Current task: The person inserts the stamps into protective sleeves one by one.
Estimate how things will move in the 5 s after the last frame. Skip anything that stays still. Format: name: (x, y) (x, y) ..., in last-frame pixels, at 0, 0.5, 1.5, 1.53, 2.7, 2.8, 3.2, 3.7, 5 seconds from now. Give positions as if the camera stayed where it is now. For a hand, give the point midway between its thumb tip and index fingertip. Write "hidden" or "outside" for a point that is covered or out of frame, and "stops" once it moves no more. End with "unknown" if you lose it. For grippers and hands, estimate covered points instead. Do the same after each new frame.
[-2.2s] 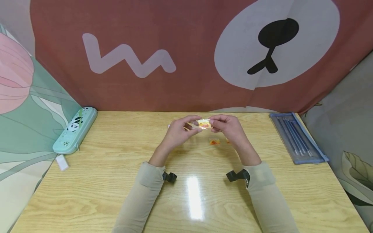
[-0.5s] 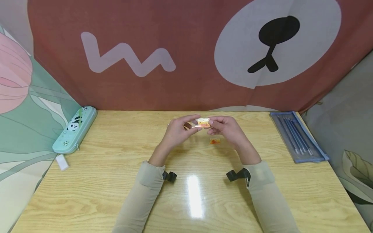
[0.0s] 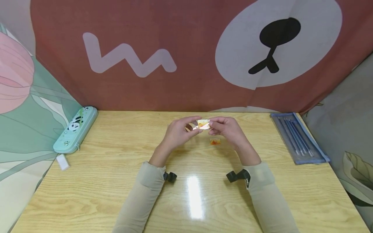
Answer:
orange and yellow stamp: (203, 124) (204, 124) (202, 125) (202, 126) (203, 125) (203, 124) (196, 117) (193, 123) (192, 129)
clear plastic stamp sleeve: (200, 124) (201, 124) (201, 125) (201, 125) (202, 125) (202, 124) (195, 118) (191, 123) (191, 129)
left hand: (204, 124) (204, 124) (204, 126) (204, 126) (206, 125) (205, 124) (198, 119) (194, 123) (200, 125)
right hand: (210, 122) (210, 122) (209, 124) (209, 124) (211, 122) (211, 120) (221, 119) (223, 125) (222, 134)

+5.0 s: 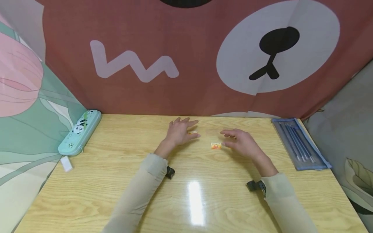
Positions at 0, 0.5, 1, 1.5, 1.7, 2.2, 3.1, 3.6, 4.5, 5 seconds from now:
orange and yellow stamp: (216, 146) (216, 146) (216, 146) (216, 146) (216, 145) (216, 146) (220, 131) (218, 125) (210, 138) (209, 138)
clear plastic stamp sleeve: hidden hidden hidden hidden hidden (210, 133) (208, 123) (195, 120) (191, 127) (189, 125)
left hand: (201, 128) (210, 129) (213, 130) (213, 130) (213, 131) (213, 132) (210, 124) (197, 122) (196, 128) (191, 125)
right hand: (223, 138) (223, 143) (221, 144) (221, 146) (221, 146) (220, 147) (224, 132) (223, 125) (218, 128) (211, 135)

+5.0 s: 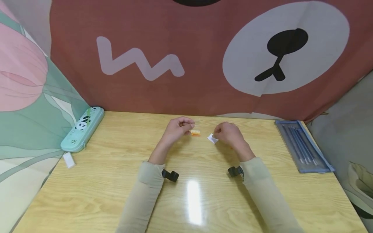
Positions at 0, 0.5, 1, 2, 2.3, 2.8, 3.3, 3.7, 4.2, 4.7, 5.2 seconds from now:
orange and yellow stamp: (213, 138) (212, 139) (219, 126) (216, 126) (215, 125) (217, 125) (216, 123) stops
clear plastic stamp sleeve: (193, 124) (195, 125) (195, 125) (197, 127) (198, 127) (197, 126) (199, 124) stops
left hand: (195, 124) (196, 125) (198, 126) (199, 127) (199, 126) (199, 125) (200, 123) (199, 124) (202, 124) stops
right hand: (215, 135) (213, 139) (217, 127) (218, 122) (219, 124) (219, 123) (219, 121) (218, 122) stops

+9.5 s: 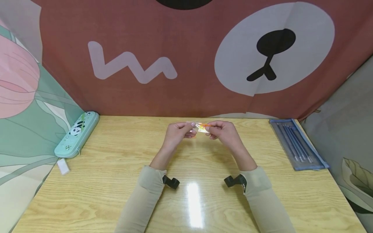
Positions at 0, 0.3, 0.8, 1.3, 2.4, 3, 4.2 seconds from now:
right hand: (207, 127) (207, 127) (208, 125) (212, 122) (214, 121) (214, 122) (211, 124)

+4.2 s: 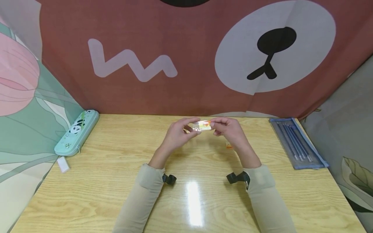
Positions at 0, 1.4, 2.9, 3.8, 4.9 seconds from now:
right hand: (211, 123) (210, 123) (210, 126) (214, 123) (237, 128)

